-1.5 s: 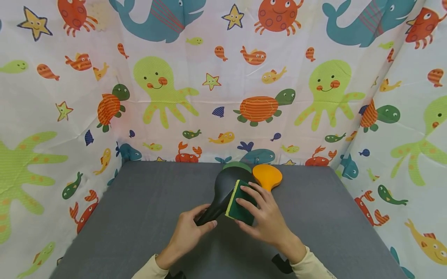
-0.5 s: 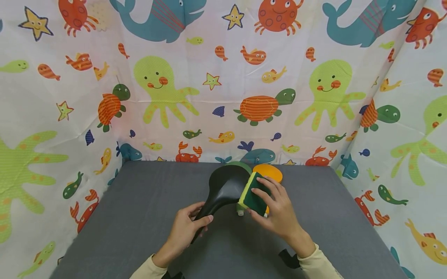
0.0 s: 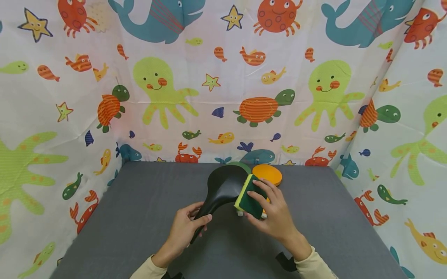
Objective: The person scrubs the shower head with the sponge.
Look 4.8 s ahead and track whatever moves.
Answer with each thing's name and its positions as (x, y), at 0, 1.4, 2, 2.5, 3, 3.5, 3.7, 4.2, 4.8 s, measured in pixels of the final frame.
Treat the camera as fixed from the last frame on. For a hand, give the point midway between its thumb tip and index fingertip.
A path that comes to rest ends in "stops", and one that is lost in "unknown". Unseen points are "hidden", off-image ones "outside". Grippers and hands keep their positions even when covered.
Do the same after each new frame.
black shower head: (219, 195) (217, 193) (216, 192) (216, 191) (218, 190) (220, 189) (220, 188) (218, 185) (220, 182)
green and yellow sponge: (251, 196) (246, 196) (244, 195) (238, 197) (243, 192) (236, 197) (235, 198) (230, 204) (230, 203)
left hand: (212, 208) (214, 205) (216, 204) (214, 203) (217, 204) (217, 196) stops
right hand: (248, 202) (244, 201) (241, 201) (235, 203) (239, 198) (234, 203) (233, 205) (226, 213) (227, 212)

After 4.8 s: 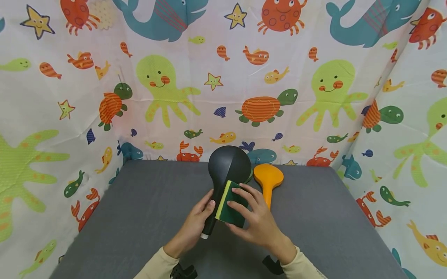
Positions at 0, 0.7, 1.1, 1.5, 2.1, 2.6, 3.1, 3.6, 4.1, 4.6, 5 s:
black shower head: (222, 182) (222, 182) (221, 180) (221, 180) (221, 181) (221, 180) (221, 180) (222, 181) (224, 182) (225, 186) (226, 192)
green and yellow sponge: (232, 204) (229, 213) (231, 206) (226, 214) (230, 208) (225, 215) (228, 208) (226, 217) (232, 206) (237, 198) (242, 192)
left hand: (218, 193) (219, 191) (218, 192) (217, 191) (219, 193) (218, 192) (219, 193) (219, 193) (222, 196) (223, 201) (224, 206)
right hand: (229, 213) (225, 221) (227, 216) (223, 223) (226, 217) (222, 223) (224, 218) (223, 226) (229, 215) (235, 205) (241, 198)

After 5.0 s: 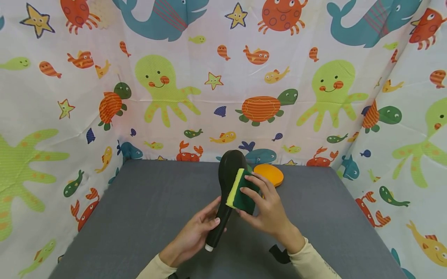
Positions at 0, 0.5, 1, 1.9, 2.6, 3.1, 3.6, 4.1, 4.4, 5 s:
black shower head: (226, 191) (229, 198) (229, 197) (235, 203) (233, 202) (237, 205) (235, 203) (227, 200) stops
green and yellow sponge: (242, 191) (250, 185) (247, 190) (258, 182) (252, 188) (260, 183) (258, 185) (244, 195) (245, 192) (255, 185)
left hand: (224, 206) (225, 212) (226, 210) (227, 218) (227, 216) (227, 222) (226, 222) (224, 216) (223, 217) (220, 219)
right hand: (241, 198) (248, 190) (245, 196) (256, 185) (251, 195) (259, 187) (257, 190) (243, 202) (245, 199) (255, 192)

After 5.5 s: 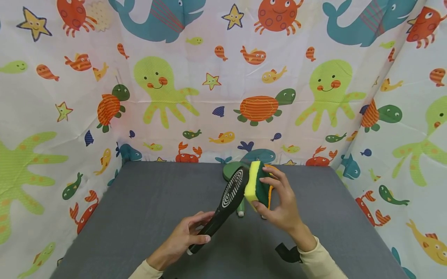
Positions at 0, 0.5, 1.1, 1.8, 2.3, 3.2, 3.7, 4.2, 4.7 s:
black shower head: (227, 205) (226, 208) (221, 201) (219, 197) (220, 192) (221, 183) (220, 181) stops
green and yellow sponge: (258, 184) (260, 186) (247, 190) (237, 196) (235, 198) (230, 208) (228, 212) (228, 213) (227, 217)
left hand: (216, 223) (214, 225) (214, 215) (215, 209) (217, 206) (219, 198) stops
right hand: (259, 189) (261, 187) (247, 197) (236, 204) (233, 207) (228, 218) (227, 219) (226, 221) (224, 224)

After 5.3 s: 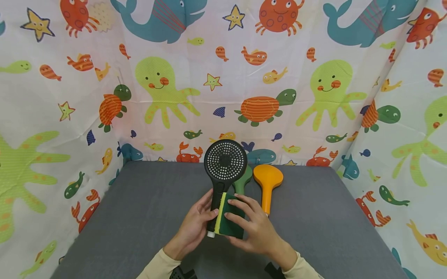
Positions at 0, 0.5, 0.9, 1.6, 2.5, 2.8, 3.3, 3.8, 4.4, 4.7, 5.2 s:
black shower head: (221, 181) (223, 184) (225, 186) (225, 193) (227, 199) (228, 199) (229, 202) (230, 202) (233, 203) (234, 204) (235, 207)
green and yellow sponge: (230, 215) (233, 210) (236, 206) (247, 196) (250, 193) (251, 192) (256, 185) (252, 186) (251, 184) (249, 185) (247, 180)
left hand: (220, 197) (220, 199) (220, 201) (219, 207) (221, 212) (222, 212) (222, 214) (224, 215) (226, 216) (228, 216) (229, 219)
right hand: (227, 223) (229, 218) (233, 214) (243, 202) (246, 199) (247, 199) (252, 190) (247, 191) (247, 190) (244, 192) (242, 186)

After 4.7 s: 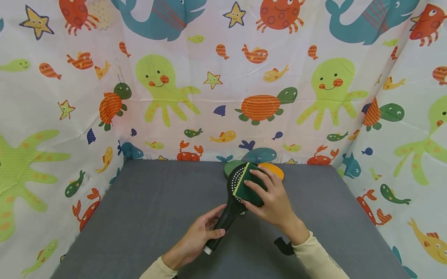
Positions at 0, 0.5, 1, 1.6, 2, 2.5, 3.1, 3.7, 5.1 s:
black shower head: (235, 203) (236, 206) (232, 209) (225, 196) (225, 193) (224, 190) (222, 184) stops
green and yellow sponge: (250, 184) (247, 179) (239, 187) (238, 194) (240, 193) (234, 200) (227, 212) stops
left hand: (228, 215) (229, 217) (229, 215) (224, 209) (225, 211) (222, 203) (219, 196) stops
right hand: (245, 191) (243, 185) (234, 195) (234, 202) (236, 201) (231, 208) (223, 221) (224, 218) (223, 222)

